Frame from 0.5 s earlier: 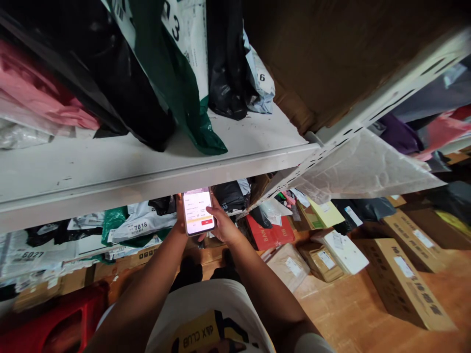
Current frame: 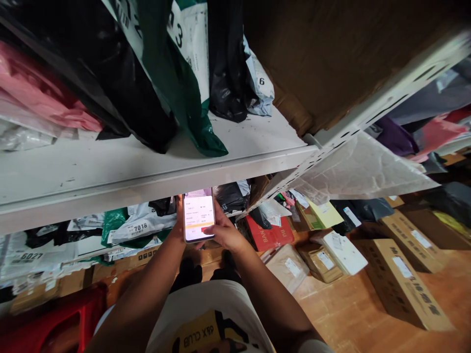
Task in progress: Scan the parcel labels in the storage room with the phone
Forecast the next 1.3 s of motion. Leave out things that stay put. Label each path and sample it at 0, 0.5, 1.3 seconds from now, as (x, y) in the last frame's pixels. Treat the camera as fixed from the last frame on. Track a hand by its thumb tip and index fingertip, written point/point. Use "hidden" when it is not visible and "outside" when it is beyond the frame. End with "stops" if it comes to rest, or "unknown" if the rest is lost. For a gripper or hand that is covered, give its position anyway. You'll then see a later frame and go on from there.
smartphone: (199, 214) (235, 223) (250, 233)
right hand: (203, 232)/(204, 194) (238, 249)/(241, 209) (260, 259)/(251, 222)

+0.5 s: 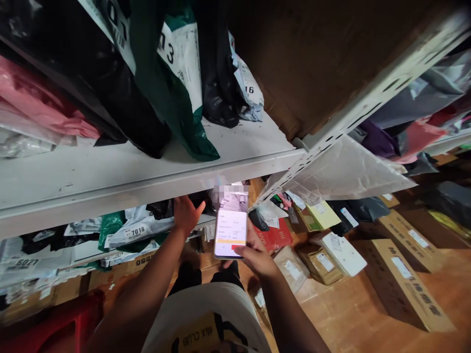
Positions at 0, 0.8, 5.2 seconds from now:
smartphone: (231, 226) (246, 236) (243, 222)
right hand: (233, 251)/(237, 211) (256, 261)/(247, 224) (252, 228)/(242, 212)

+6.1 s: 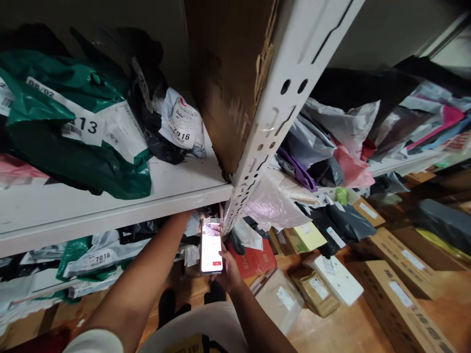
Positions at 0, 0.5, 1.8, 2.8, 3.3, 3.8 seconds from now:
smartphone: (211, 245) (212, 245) (199, 229) (202, 236) (208, 278) (213, 274)
right hand: (218, 253)/(212, 238) (218, 250)/(211, 240) (208, 221)/(200, 208) (209, 259)/(204, 218) (222, 303)/(208, 255) (223, 299)/(213, 255)

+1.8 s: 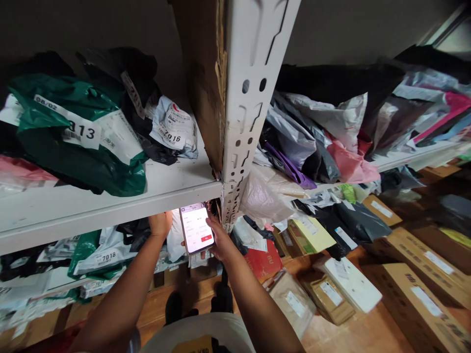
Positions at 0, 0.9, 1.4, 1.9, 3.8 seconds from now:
smartphone: (197, 227) (198, 233) (204, 274) (210, 272) (206, 245)
right hand: (203, 219)/(198, 207) (204, 255)/(201, 217) (217, 299)/(206, 253) (219, 295)/(211, 253) (206, 271)/(210, 231)

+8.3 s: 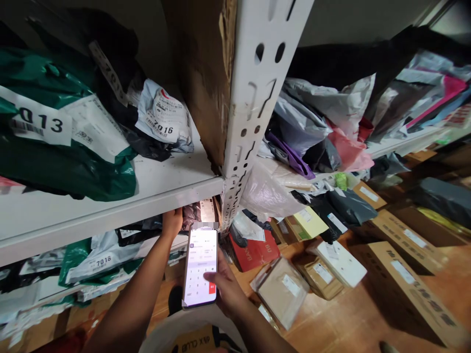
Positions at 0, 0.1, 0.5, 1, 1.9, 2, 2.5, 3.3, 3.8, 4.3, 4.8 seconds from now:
right hand: (205, 277)/(206, 247) (208, 269)/(207, 246) (205, 268)/(210, 241) (209, 265)/(210, 243) (213, 284)/(208, 245) (210, 282)/(208, 246) (214, 255)/(212, 247) (210, 277)/(211, 245) (198, 285)/(210, 245) (205, 281)/(207, 246) (209, 273)/(208, 245)

